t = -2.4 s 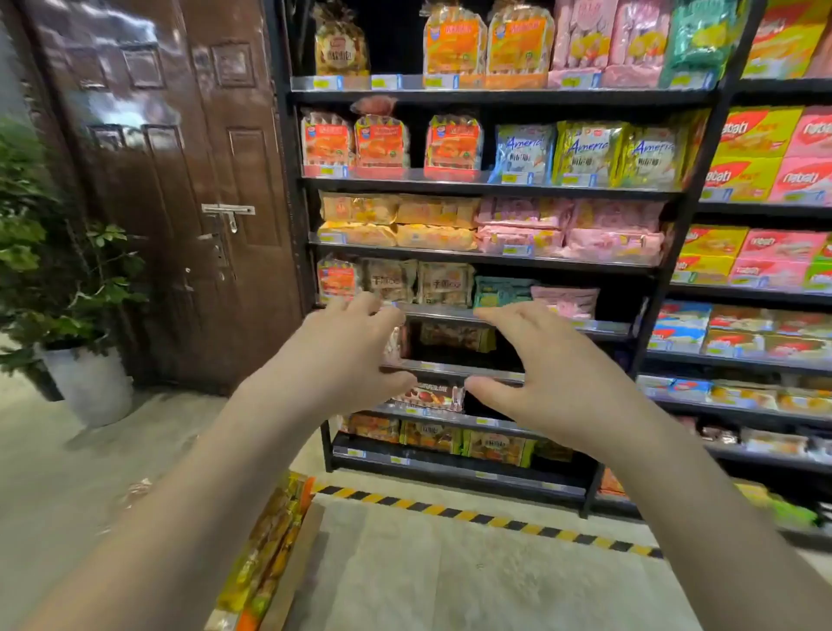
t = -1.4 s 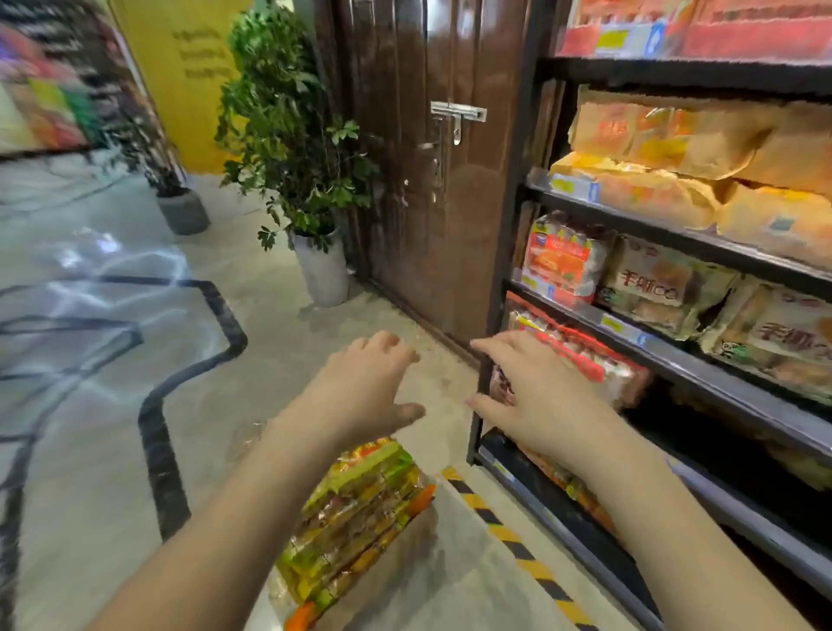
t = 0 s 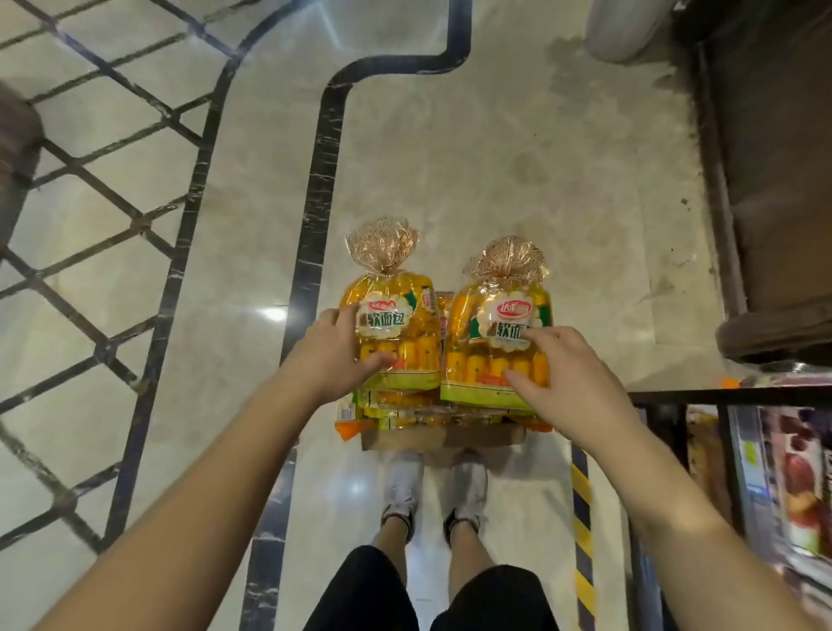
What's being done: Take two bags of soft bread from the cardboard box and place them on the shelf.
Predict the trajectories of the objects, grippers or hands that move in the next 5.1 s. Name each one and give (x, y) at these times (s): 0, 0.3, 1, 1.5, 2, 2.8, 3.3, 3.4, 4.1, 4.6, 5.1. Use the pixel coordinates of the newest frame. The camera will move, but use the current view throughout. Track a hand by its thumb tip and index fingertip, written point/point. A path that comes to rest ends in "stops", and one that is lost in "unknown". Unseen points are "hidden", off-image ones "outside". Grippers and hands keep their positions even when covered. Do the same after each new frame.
soft bread bag with gold tied top: (390, 325) (390, 325) (393, 329) (391, 332) (389, 340) (452, 280) (642, 296) (690, 321) outside hidden outside
soft bread bag with gold tied top: (497, 338) (497, 338) (497, 338) (500, 340) (514, 345) (715, 338) outside outside hidden hidden hidden
left hand: (391, 354)/(355, 298) (391, 333)/(345, 313) (383, 340)/(370, 332) (384, 339)/(366, 322) (374, 348)/(366, 333) (426, 291)/(408, 260) (628, 326)/(548, 243) (685, 363)/(592, 251) unknown
right hand: (508, 367)/(523, 322) (513, 372)/(524, 333) (526, 355)/(562, 329) (514, 356)/(524, 348) (540, 356)/(536, 343) (745, 356)/(718, 325) outside outside unknown

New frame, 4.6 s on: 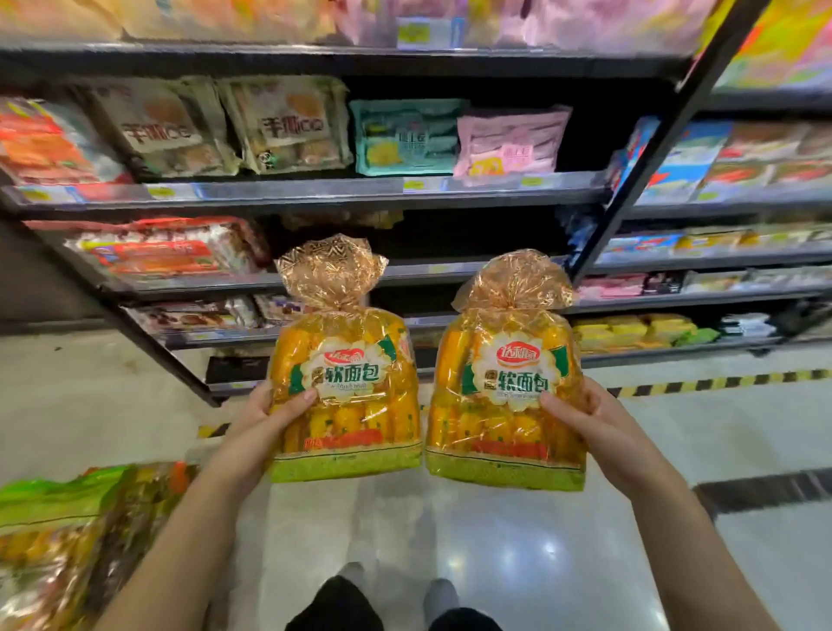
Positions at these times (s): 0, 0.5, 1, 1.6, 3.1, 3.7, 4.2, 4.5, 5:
soft bread bag with gold tied top: (343, 380) (408, 346) (429, 332) (439, 365) (442, 364) (449, 364) (460, 363) (480, 352) (497, 338)
soft bread bag with gold tied top: (507, 388) (539, 355) (519, 333) (501, 361) (490, 332) (486, 326) (493, 329) hidden hidden
left hand: (322, 401)/(311, 374) (390, 352)/(372, 337) (411, 343)/(398, 324) (434, 378)/(425, 365) (434, 373)/(431, 361) (443, 381)/(433, 362) (454, 371)/(447, 354) (470, 362)/(466, 344) (482, 352)/(475, 337)
right hand: (535, 391)/(537, 372) (569, 366)/(565, 348) (540, 334)/(536, 322) (515, 370)/(510, 356) (500, 336)/(507, 330) (497, 323)/(508, 317) (503, 330)/(512, 327) (520, 342)/(506, 346) (509, 351)/(513, 346)

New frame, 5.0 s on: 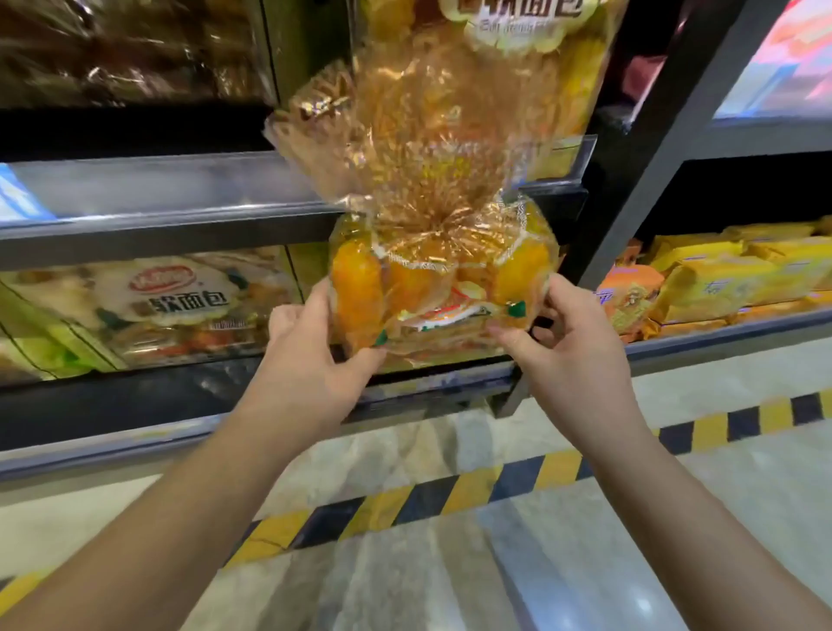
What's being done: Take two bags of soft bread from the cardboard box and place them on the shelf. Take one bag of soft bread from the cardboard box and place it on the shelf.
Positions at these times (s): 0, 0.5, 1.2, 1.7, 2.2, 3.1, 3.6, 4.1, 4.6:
soft bread bag with gold tied top: (439, 280) (436, 307) (452, 302) (447, 302) (452, 301) hidden hidden hidden hidden
left hand: (388, 336)/(361, 286) (405, 314)/(400, 319) (413, 288)/(384, 306) (399, 315)/(373, 307) (410, 319)/(375, 305) unknown
right hand: (490, 322)/(501, 302) (472, 310)/(479, 308) (485, 282)/(514, 278) (481, 316)/(515, 285) (483, 339)/(502, 296) unknown

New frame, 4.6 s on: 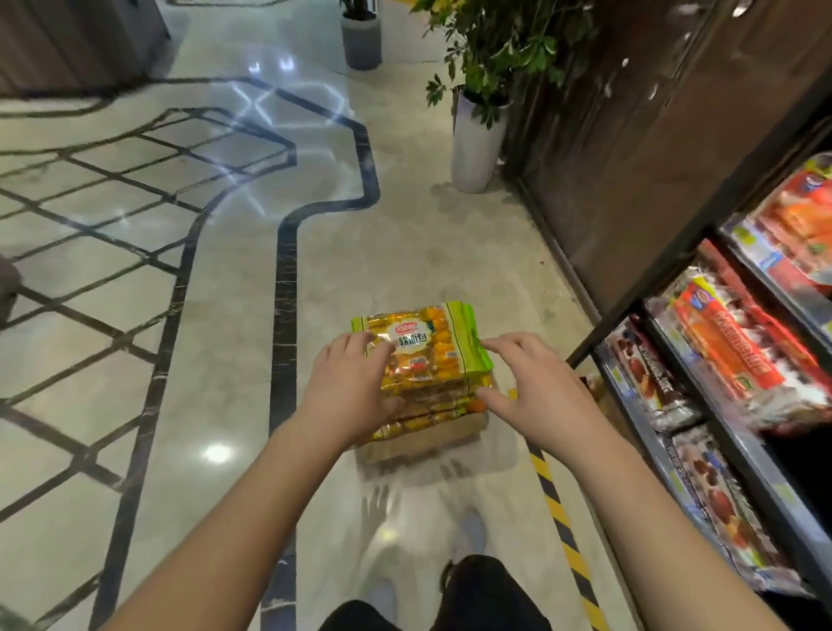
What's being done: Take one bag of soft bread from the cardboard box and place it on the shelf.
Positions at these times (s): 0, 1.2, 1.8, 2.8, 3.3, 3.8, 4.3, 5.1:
flat green-edged soft bread pack: (419, 345) (418, 341) (417, 353) (435, 328) (489, 293) (569, 340) (669, 564) outside
left hand: (408, 397)/(395, 339) (393, 331)/(360, 328) (382, 340)/(377, 345) (401, 299)/(393, 319) (444, 251)/(433, 266) (537, 260)/(529, 276) (667, 449)/(648, 444) (668, 569)/(659, 559)
right hand: (478, 384)/(483, 334) (460, 327)/(471, 314) (444, 332)/(456, 336) (477, 299)/(476, 310) (557, 268)/(548, 277) (637, 366)/(653, 369) outside outside

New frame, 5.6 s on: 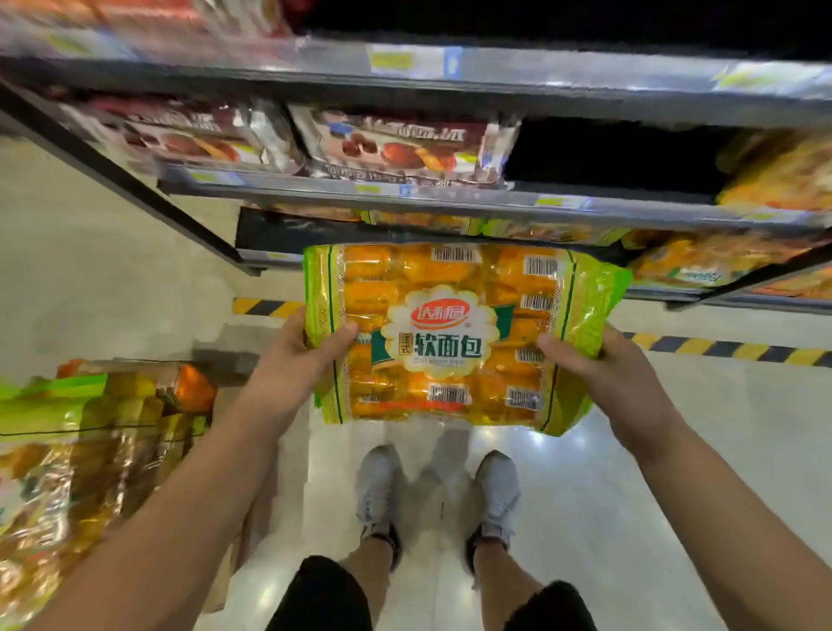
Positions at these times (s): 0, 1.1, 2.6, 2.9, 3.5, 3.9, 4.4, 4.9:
flat green-edged soft bread pack: (452, 336) (418, 243) (412, 223) (412, 221) (399, 238) stops
left hand: (360, 321)/(351, 310) (360, 263)/(348, 241) (348, 216)/(354, 215) (354, 224)/(352, 219) (359, 270)/(338, 235) (241, 382)/(205, 325) outside outside
right hand: (542, 337)/(540, 320) (475, 262)/(482, 250) (465, 236)/(467, 237) (467, 236)/(467, 234) (423, 273)/(436, 246) (282, 322)/(253, 276) outside outside

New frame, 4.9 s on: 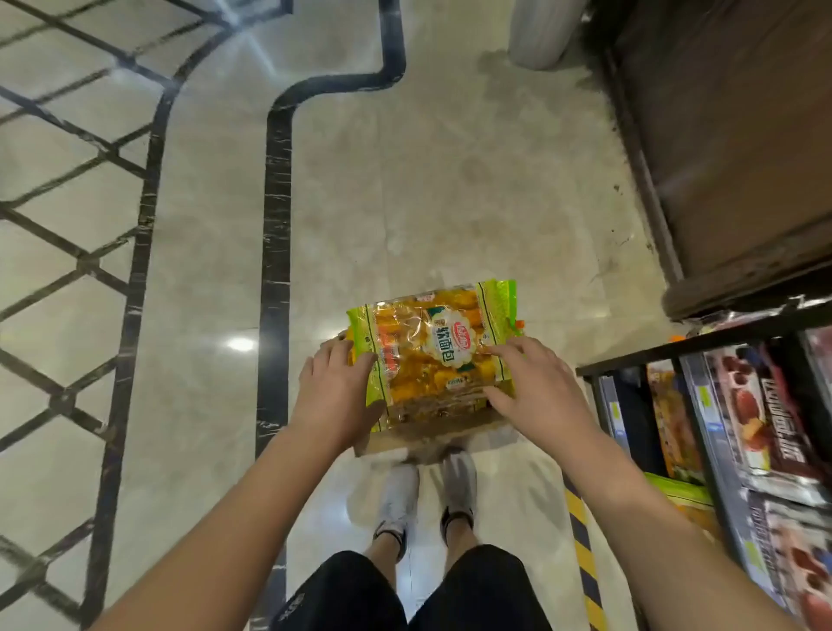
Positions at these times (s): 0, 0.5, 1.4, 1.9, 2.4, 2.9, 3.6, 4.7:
flat green-edged soft bread pack with sideways label: (435, 341) (435, 345) (432, 351) (439, 368) (485, 380) (568, 416) outside outside
left hand: (388, 401)/(376, 348) (394, 359)/(362, 342) (388, 351)/(373, 350) (399, 352)/(385, 351) (443, 362)/(416, 339) (554, 408)/(509, 339) outside outside
right hand: (488, 385)/(492, 345) (493, 347)/(506, 322) (483, 335)/(493, 341) (498, 357)/(495, 343) (601, 399)/(571, 368) (748, 541)/(697, 449) outside outside

